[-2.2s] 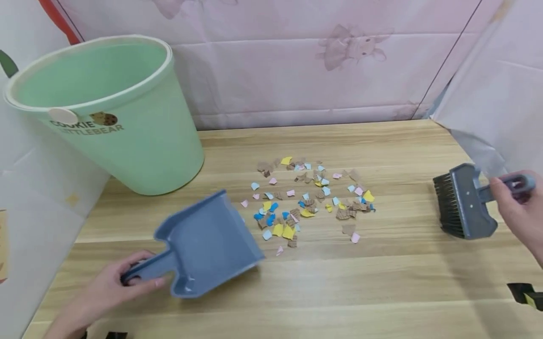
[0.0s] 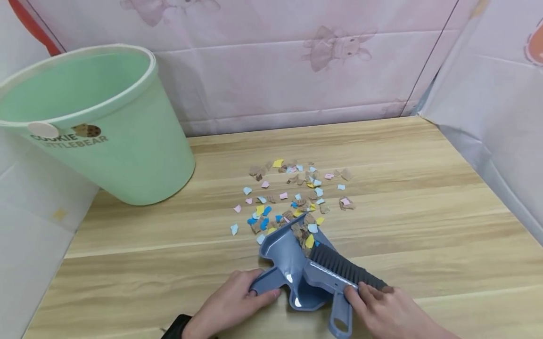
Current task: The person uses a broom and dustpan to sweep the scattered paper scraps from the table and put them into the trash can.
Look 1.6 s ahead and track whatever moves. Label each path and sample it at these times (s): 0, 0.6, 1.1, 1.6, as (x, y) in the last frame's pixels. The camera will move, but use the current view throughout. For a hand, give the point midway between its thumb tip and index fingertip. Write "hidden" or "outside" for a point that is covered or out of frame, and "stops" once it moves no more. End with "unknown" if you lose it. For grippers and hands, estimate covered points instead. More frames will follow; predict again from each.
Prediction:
blue-gray plastic dustpan: (293, 264) (264, 229) (257, 239) (267, 256)
blue-gray hand broom with black bristles: (341, 280) (370, 240) (354, 236) (330, 262)
left hand: (272, 290) (238, 257) (230, 272) (238, 286)
right hand: (342, 313) (391, 257) (373, 250) (350, 280)

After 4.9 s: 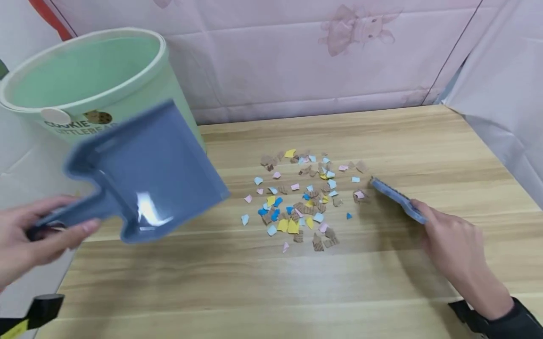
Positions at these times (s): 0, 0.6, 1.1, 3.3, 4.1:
blue-gray plastic dustpan: (144, 177) (221, 264) (250, 269) hidden (35, 31)
blue-gray hand broom with black bristles: (397, 200) (364, 233) (307, 274) (360, 224) (356, 229)
left hand: (93, 217) (173, 282) (208, 298) unknown
right hand: (418, 215) (371, 247) (305, 295) (370, 230) (367, 236)

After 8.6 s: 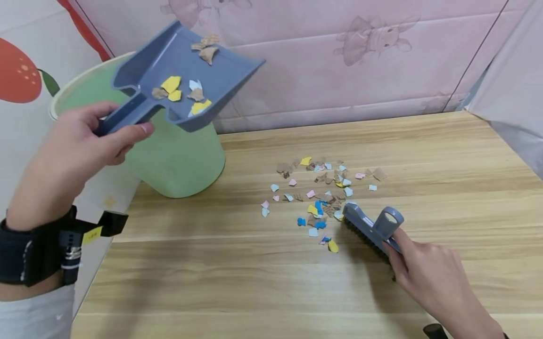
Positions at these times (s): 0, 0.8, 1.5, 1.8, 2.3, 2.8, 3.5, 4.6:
blue-gray plastic dustpan: (180, 78) (92, 44) (103, 44) (194, 97) (220, 206) (239, 234) (229, 244) (257, 239)
blue-gray hand broom with black bristles: (372, 231) (370, 231) (368, 232) (375, 235) (352, 170) (302, 131) (270, 130) (266, 216)
colorful paper scraps: (321, 199) (321, 199) (321, 199) (321, 199) (321, 199) (321, 199) (321, 199) (329, 215)
left hand: (141, 133) (93, 86) (101, 95) (156, 155) (174, 239) (196, 266) (187, 277) (223, 262)
right hand: (386, 245) (383, 245) (380, 245) (383, 238) (361, 175) (310, 137) (281, 132) (279, 211)

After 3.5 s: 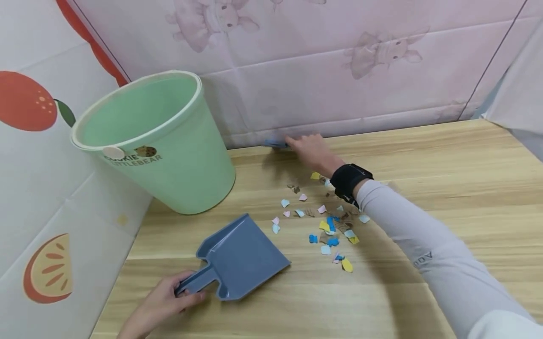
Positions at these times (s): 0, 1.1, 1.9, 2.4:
blue-gray plastic dustpan: (240, 259) (268, 255) (244, 255) (249, 255)
blue-gray hand broom with black bristles: (279, 144) (276, 233) (316, 176) (261, 210)
colorful paper scraps: (327, 217) (340, 232) (338, 240) (338, 240)
left hand: (199, 293) (234, 278) (203, 287) (211, 287)
right hand: (290, 145) (289, 228) (323, 183) (275, 210)

